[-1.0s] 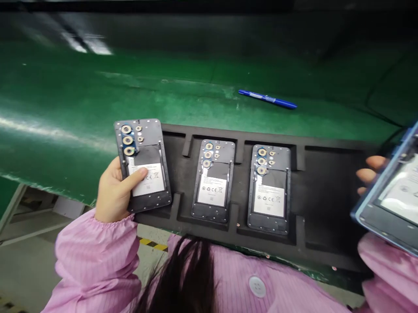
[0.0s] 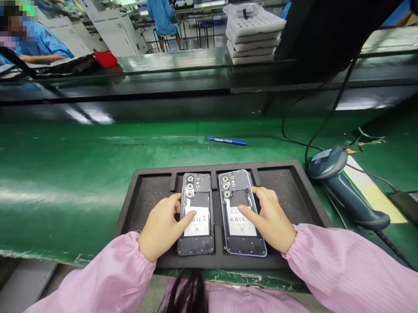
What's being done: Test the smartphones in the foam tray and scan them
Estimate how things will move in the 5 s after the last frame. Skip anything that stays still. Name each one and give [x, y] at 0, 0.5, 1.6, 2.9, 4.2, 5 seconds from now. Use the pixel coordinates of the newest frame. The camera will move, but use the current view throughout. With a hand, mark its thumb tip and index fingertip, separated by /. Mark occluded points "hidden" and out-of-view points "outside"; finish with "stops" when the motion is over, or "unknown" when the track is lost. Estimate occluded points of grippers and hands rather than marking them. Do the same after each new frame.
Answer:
dark smartphone: [196, 213] [197, 212] hidden [233, 198] stops
light blue smartphone: [241, 213] [238, 214] [188, 195] [236, 212] stops
left hand: [195, 211]/[187, 201] [194, 206]/[194, 206] [182, 189]/[199, 186] [214, 203]/[214, 195] stops
right hand: [243, 204]/[244, 193] [240, 210]/[244, 202] [197, 202]/[195, 180] [264, 200]/[258, 182] [259, 228]/[252, 200] [264, 236]/[254, 208]

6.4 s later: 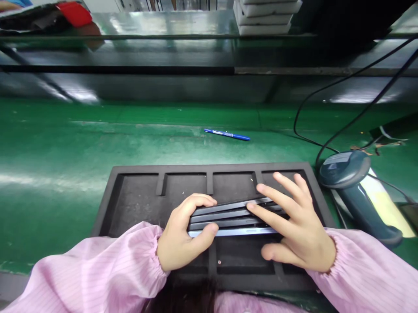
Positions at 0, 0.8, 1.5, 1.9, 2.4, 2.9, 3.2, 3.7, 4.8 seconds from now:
dark smartphone: [230, 214] [235, 211] [203, 214] [223, 177] [255, 199] [280, 254] [270, 262] [266, 257] [269, 259]
dark smartphone: [229, 207] [235, 203] [202, 207] [223, 169] [254, 189] [280, 229] [270, 231] [266, 226] [269, 228]
dark smartphone: [231, 223] [236, 220] [208, 221] [224, 184] [255, 210] [279, 270] [269, 274] [265, 269] [268, 272]
light blue smartphone: [233, 232] [237, 229] [211, 228] [227, 204] [256, 228] [278, 286] [268, 287] [264, 282] [267, 286]
left hand: [211, 223]/[213, 209] [212, 220]/[213, 206] [197, 219]/[204, 202] [172, 209]/[201, 170] [199, 198]/[232, 190] [246, 217]/[256, 209] [242, 217]/[254, 208] [246, 216]/[251, 208] [250, 218]/[253, 209]
right hand: [268, 256]/[252, 213] [283, 276]/[262, 235] [221, 218]/[215, 209] [226, 218]/[237, 184] [314, 216]/[251, 188] [295, 205]/[245, 189] [298, 206]/[248, 187] [288, 204]/[245, 189] [291, 205]/[240, 191]

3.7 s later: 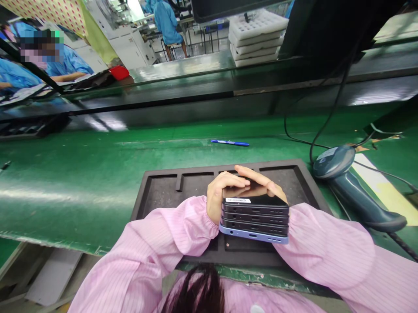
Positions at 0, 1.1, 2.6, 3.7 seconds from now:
dark smartphone: [255, 219] [257, 220] [255, 168] [254, 205]
dark smartphone: [254, 198] [256, 200] [253, 164] [254, 197]
dark smartphone: [254, 227] [256, 229] [256, 173] [254, 210]
light blue smartphone: [253, 236] [256, 237] [257, 179] [255, 216]
right hand: [268, 181]/[239, 175] [269, 180]/[236, 177] [243, 174]/[260, 169] [270, 213]/[269, 186]

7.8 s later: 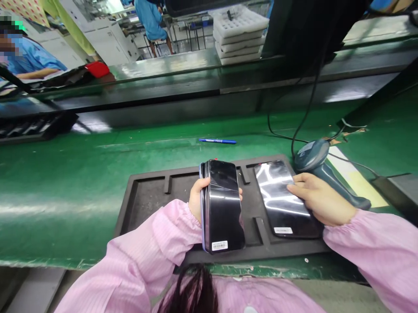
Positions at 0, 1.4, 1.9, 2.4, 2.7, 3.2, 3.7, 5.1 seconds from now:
dark smartphone: [284, 198] [269, 200] stops
left hand: [208, 178]/[236, 184] [206, 181]/[240, 186] [211, 181]/[240, 193] [216, 181]/[233, 188] [215, 180]/[232, 188] stops
right hand: [280, 186]/[289, 184] [256, 161]/[247, 157] [261, 202]/[285, 199] [255, 195]/[277, 189] stops

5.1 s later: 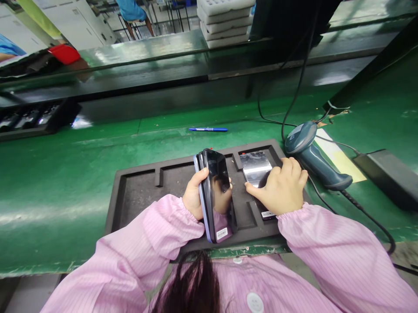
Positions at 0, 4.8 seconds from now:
dark smartphone: [220, 196] [262, 153]
right hand: [247, 181]/[269, 173] [266, 172]/[264, 164]

